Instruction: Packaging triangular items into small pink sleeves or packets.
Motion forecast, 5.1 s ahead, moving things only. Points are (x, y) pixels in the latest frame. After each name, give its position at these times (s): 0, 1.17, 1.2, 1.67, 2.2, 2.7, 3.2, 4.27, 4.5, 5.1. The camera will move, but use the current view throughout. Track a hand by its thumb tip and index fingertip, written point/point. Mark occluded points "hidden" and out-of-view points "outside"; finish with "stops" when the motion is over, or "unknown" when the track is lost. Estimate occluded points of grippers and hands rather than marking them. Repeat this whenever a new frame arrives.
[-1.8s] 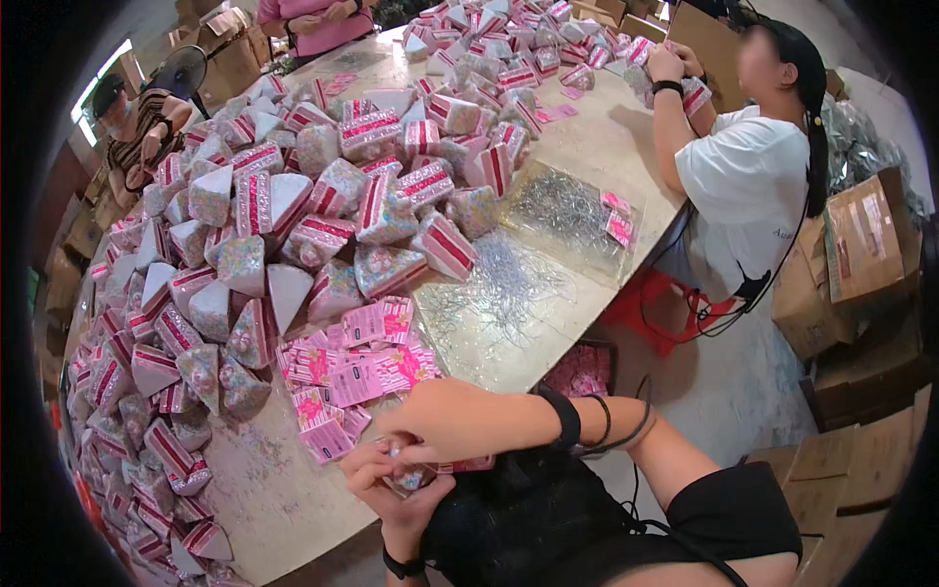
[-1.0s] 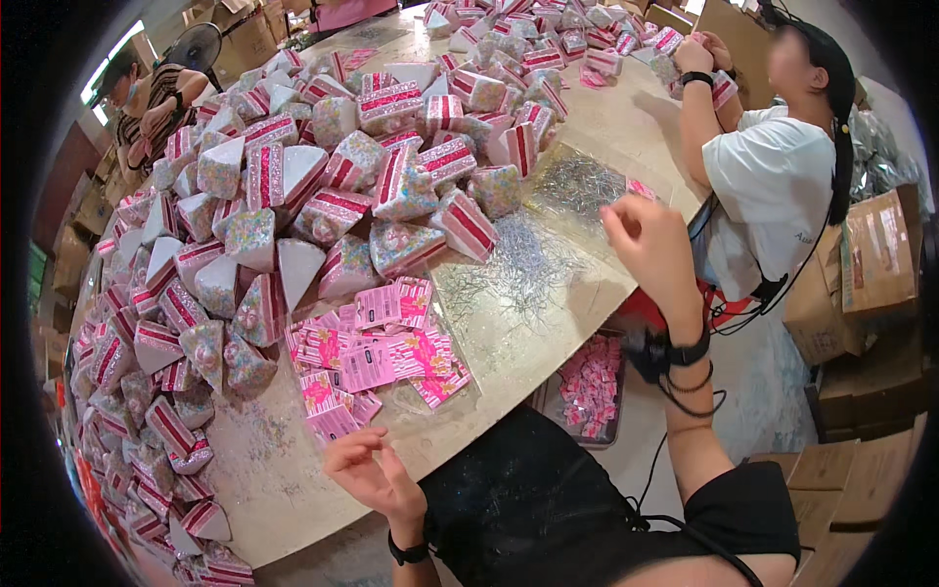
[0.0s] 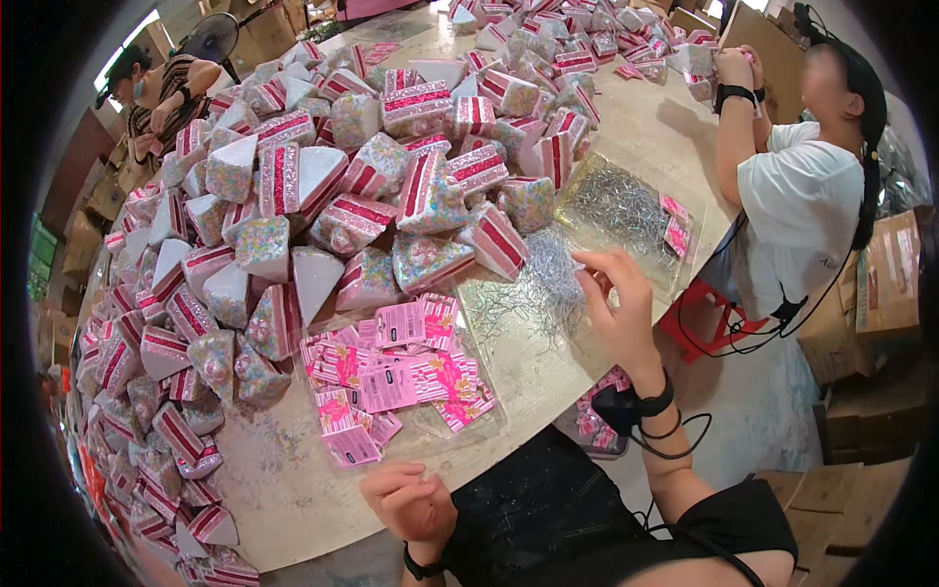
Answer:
glittery cake-slice ornament: hidden hidden hidden hidden hidden hidden hidden (533, 484) (475, 502) (498, 525)
thin silver hanging string: (574, 264) (583, 264) (579, 270) (563, 279) (574, 279) (533, 350) (529, 348) (552, 342) (563, 327) (583, 334)
left hand: (430, 472)/(421, 485) (265, 541)/(231, 534) (259, 534)/(223, 526) (261, 514)/(237, 507) (212, 507)/(173, 498) (196, 473)/(158, 486) (175, 456)/(136, 473) (533, 527)/(492, 472) (461, 567)/(434, 482) (473, 544)/(476, 489)
right hand: (580, 277)/(571, 260) (589, 290)/(581, 272) (592, 292)/(583, 275) (585, 292)/(571, 277) (594, 301)/(577, 286) (542, 367)/(540, 347) (538, 360)/(534, 345) (559, 346)/(561, 334) (571, 329)/(572, 320) (581, 337)/(587, 326)

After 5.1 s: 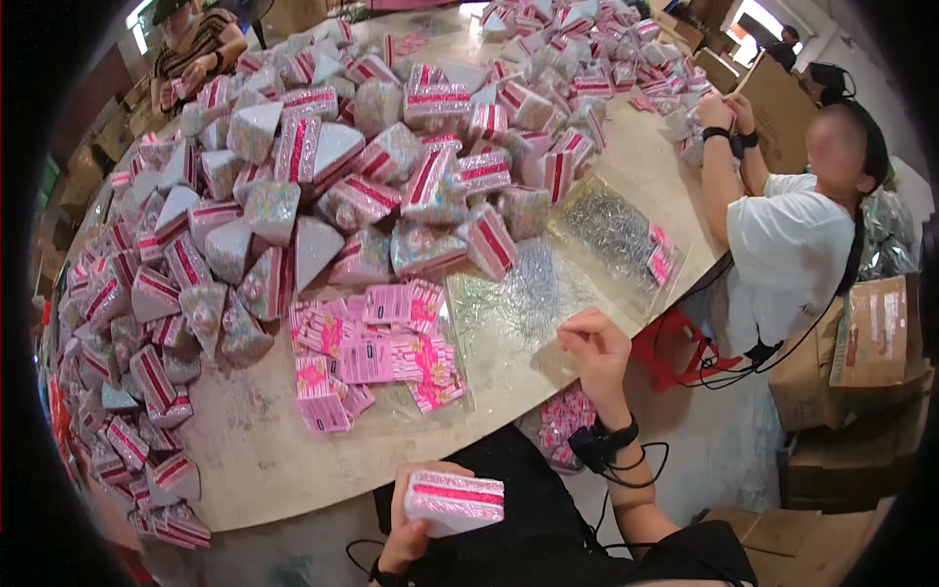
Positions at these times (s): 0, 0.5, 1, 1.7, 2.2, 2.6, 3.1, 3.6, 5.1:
glittery cake-slice ornament: (455, 502) (527, 442) (516, 343) (583, 280) stops
thin silver hanging string: (559, 335) (587, 327) (594, 314) (604, 296) (547, 358) (471, 431) (506, 360) (464, 402) (473, 405)
pink card tag: hidden hidden hidden (386, 365) (400, 335) (317, 387) (460, 424) (488, 465) (317, 341)
left hand: (427, 520)/(436, 469) (527, 471)/(553, 443) (481, 414)/(518, 377) (379, 392)/(376, 375) (356, 387)/(354, 369) (300, 413)/(288, 394) (433, 439)/(426, 438) (488, 454)/(457, 444) (358, 404)/(332, 378)
right hand: (557, 338)/(563, 328) (579, 329)/(593, 324) (569, 388)/(582, 381) (602, 302)/(609, 299) (577, 344)/(594, 340) (470, 432)/(488, 429) (530, 371)/(539, 370) (477, 441)/(492, 441) (472, 408)/(480, 397)

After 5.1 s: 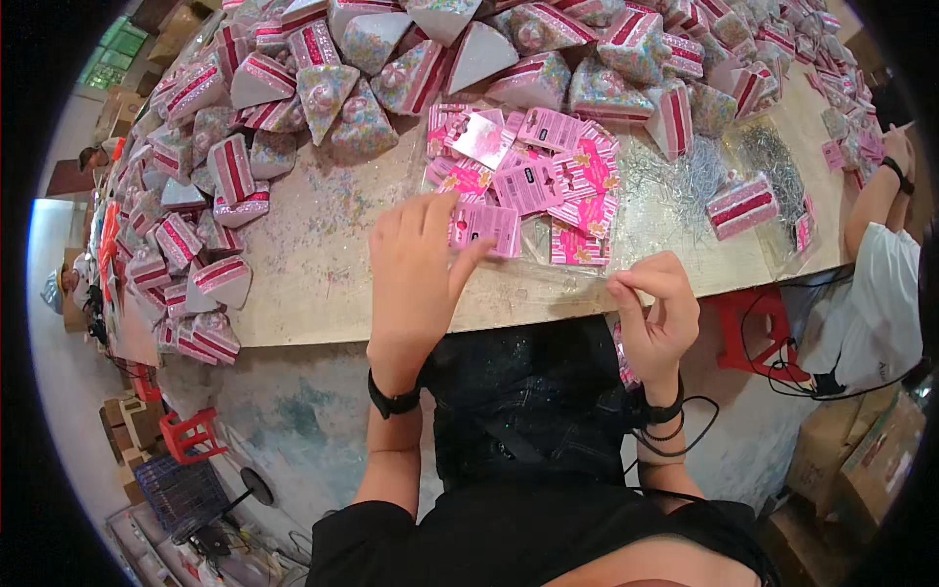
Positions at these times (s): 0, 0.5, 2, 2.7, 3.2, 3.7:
thin silver hanging string: (609, 279) (602, 276) (573, 362) (557, 381) (558, 350) hidden
left hand: (477, 236)/(459, 197) (501, 239)/(480, 212) (558, 398)/(569, 359) (544, 384)/(542, 373) (555, 347)/(549, 350) (601, 345)/(594, 338)
right hand: (603, 282)/(623, 272) (602, 280)/(613, 273) (560, 380)/(564, 363) (560, 388)/(550, 382) (566, 362)/(566, 346) (792, 214)/(791, 205)

